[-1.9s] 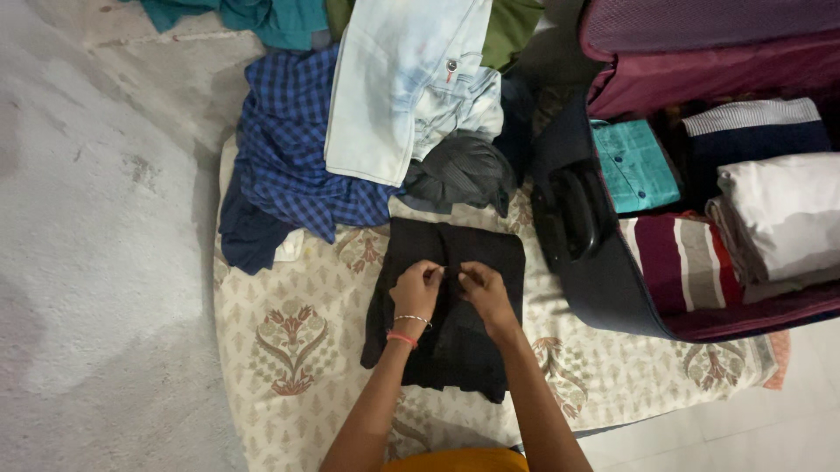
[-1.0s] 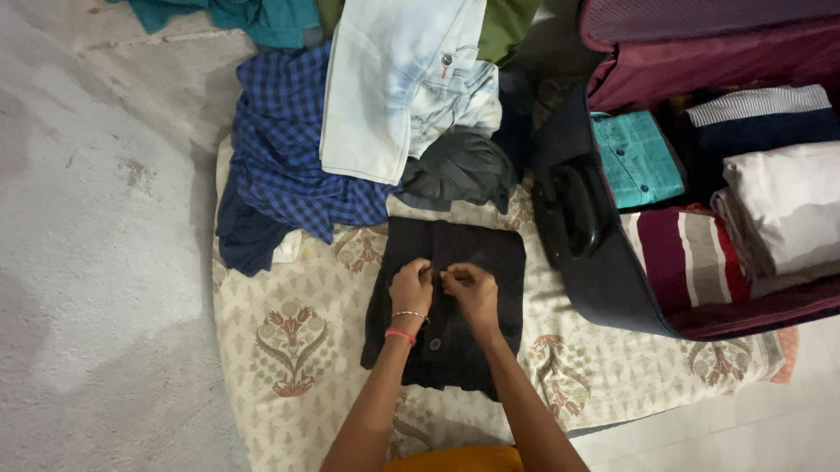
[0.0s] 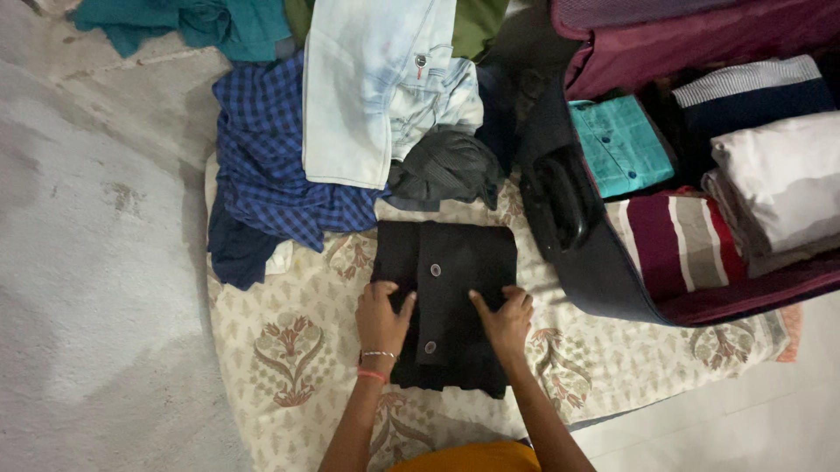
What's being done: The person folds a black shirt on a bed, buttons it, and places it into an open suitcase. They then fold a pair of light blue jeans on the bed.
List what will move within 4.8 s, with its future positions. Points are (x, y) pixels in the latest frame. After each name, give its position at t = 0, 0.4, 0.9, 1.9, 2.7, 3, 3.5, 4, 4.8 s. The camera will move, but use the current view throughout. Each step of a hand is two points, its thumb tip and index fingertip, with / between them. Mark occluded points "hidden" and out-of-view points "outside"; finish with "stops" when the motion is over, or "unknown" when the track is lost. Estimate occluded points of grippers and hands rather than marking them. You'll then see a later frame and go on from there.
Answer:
black buttoned shirt: (442, 305) (443, 308) (440, 317) (443, 320) (451, 331) (468, 341) (478, 387) (558, 430) outside
left hand: (411, 296)/(392, 287) (407, 339)/(400, 322) (368, 334)/(358, 331) (411, 331)/(368, 310) (410, 330)/(366, 332) (437, 352)/(414, 342) (430, 381)/(414, 357) (486, 418)/(467, 371) outside/(792, 231)
right hand: (473, 294)/(511, 287) (489, 318)/(507, 319) (488, 357)/(498, 343) (477, 323)/(506, 311) (487, 332)/(496, 320) (506, 339)/(493, 333) (515, 377)/(513, 345) (609, 433)/(596, 381) outside

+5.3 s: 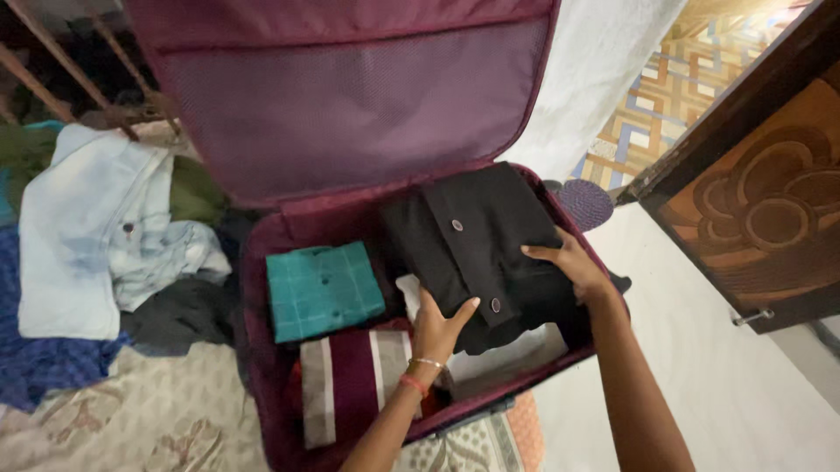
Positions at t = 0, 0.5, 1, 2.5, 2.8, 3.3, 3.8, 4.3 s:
left hand: (474, 305)/(434, 276) (484, 276)/(460, 235) (484, 288)/(465, 250) (312, 408)/(300, 371) (221, 448)/(209, 414) outside/(74, 470) outside/(74, 455) (97, 457)/(92, 421)
right hand: (528, 249)/(529, 231) (477, 260)/(488, 225) (471, 270)/(478, 240) (320, 408)/(324, 373) (216, 462)/(221, 424) outside outside outside/(83, 461)

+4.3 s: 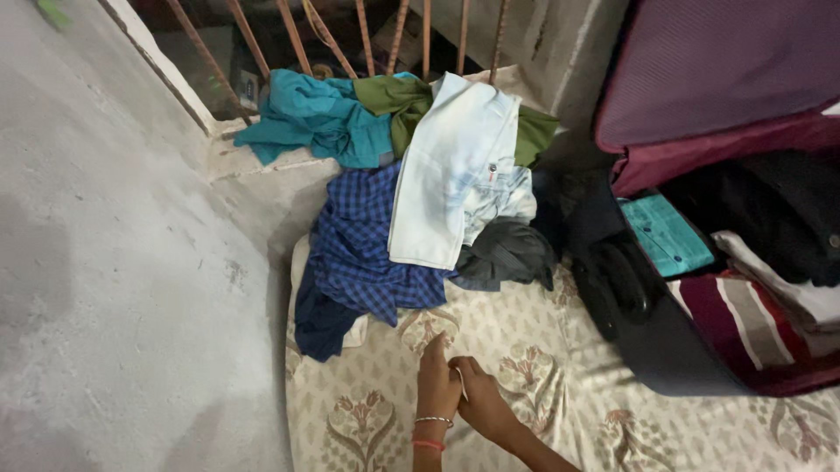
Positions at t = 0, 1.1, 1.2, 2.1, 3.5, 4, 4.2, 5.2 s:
light blue jeans: (459, 170) (490, 233) (490, 269) (510, 355) (515, 406) (503, 432) (487, 449) outside
left hand: (452, 363)/(442, 332) (439, 346)/(421, 332) (454, 355)/(429, 340) (502, 457)/(520, 445) (508, 458)/(463, 444) outside/(464, 463) outside (264, 466)/(238, 471)
right hand: (451, 384)/(451, 363) (481, 383)/(489, 388) (474, 437)/(481, 436) (541, 436)/(532, 424) outside (516, 415)/(500, 412) (533, 380)/(494, 376) (607, 400)/(593, 404)

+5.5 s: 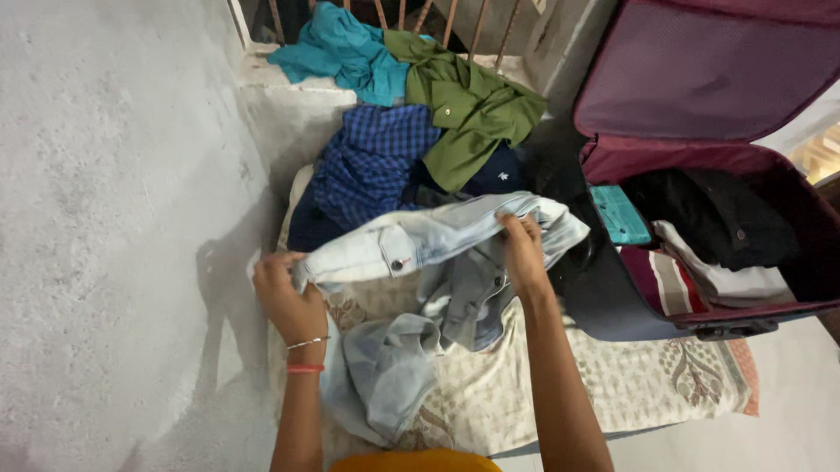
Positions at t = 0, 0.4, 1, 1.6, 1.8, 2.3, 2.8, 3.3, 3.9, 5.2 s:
light blue jeans: (420, 269) (397, 312) (420, 324) (405, 343) (409, 337) (429, 328) (430, 322) (445, 299) (435, 308) (456, 270)
left hand: (310, 276)/(302, 259) (365, 332)/(347, 312) (298, 338)/(291, 315) (499, 336)/(485, 305) (494, 309)/(486, 296) (540, 313)/(544, 294) (532, 319)/(538, 294) (472, 324)/(478, 318) (463, 330)/(458, 327) (362, 282)/(364, 287)
right hand: (504, 218)/(499, 222) (482, 306)/(481, 312) (573, 315)/(580, 306) (548, 336)/(543, 336) (553, 334)/(545, 335) (546, 302)/(532, 305) (545, 296)/(537, 300) (593, 271)/(586, 287) (587, 289)/(582, 299) (587, 265)/(580, 272)

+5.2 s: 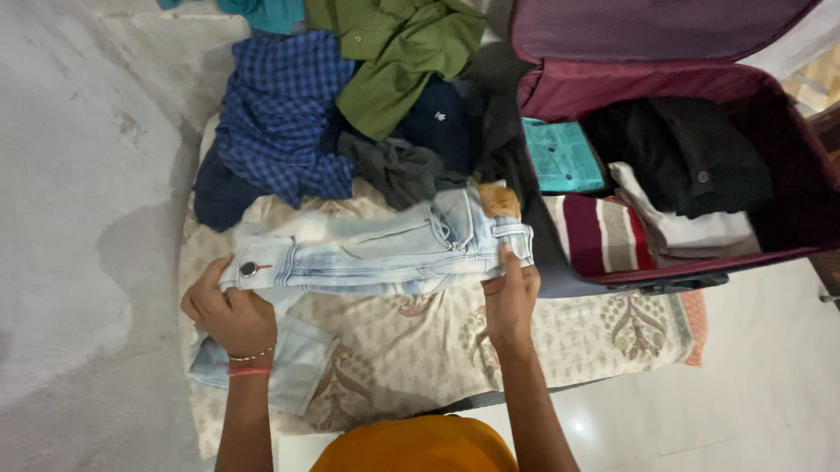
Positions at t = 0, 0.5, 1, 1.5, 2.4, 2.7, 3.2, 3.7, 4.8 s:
light blue jeans: (348, 262) (342, 294) (336, 295) (335, 293) (328, 301) (325, 303) (321, 287) (351, 293) (326, 297)
left hand: (237, 281)/(239, 286) (324, 352)/(317, 336) (289, 346)/(275, 338) (264, 333)/(278, 328) (245, 329)/(263, 318) (222, 336)/(244, 325) (295, 323)/(300, 314) (262, 342)/(241, 315) (142, 352)/(101, 339)
right hand: (507, 249)/(498, 258) (499, 302)/(497, 296) (475, 310)/(497, 299) (354, 329)/(359, 300) (284, 348)/(280, 322) (287, 343)/(280, 327) (310, 346)/(309, 334) (309, 331)/(331, 335) (396, 291)/(377, 299)

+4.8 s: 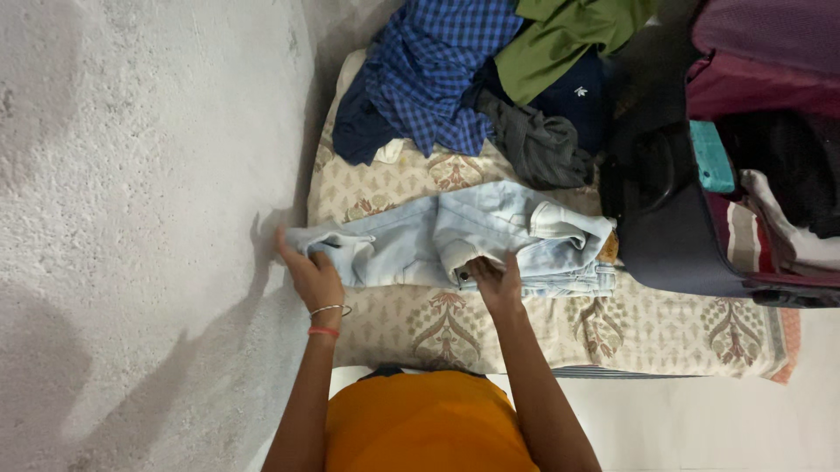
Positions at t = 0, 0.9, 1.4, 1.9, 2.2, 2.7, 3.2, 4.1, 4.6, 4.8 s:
light blue jeans: (466, 241) (465, 235) (471, 238) (468, 237) (467, 233) (467, 233) (456, 236) (497, 245) stops
left hand: (315, 250)/(283, 228) (308, 237)/(312, 243) (326, 232)/(329, 237) (323, 228)/(328, 235) (330, 228)/(329, 232) (343, 235)/(327, 223) (302, 214)/(316, 196) (411, 231)/(388, 191) (388, 226)/(371, 196) (400, 229)/(388, 198)
right hand: (512, 253)/(488, 258) (463, 242)/(463, 227) (536, 248)/(536, 242) (405, 264)/(417, 265) (411, 225)/(418, 206) (523, 200)/(520, 198) (571, 225)/(563, 213) (420, 229)/(415, 211) (441, 225)/(438, 200) (410, 238)/(403, 208)

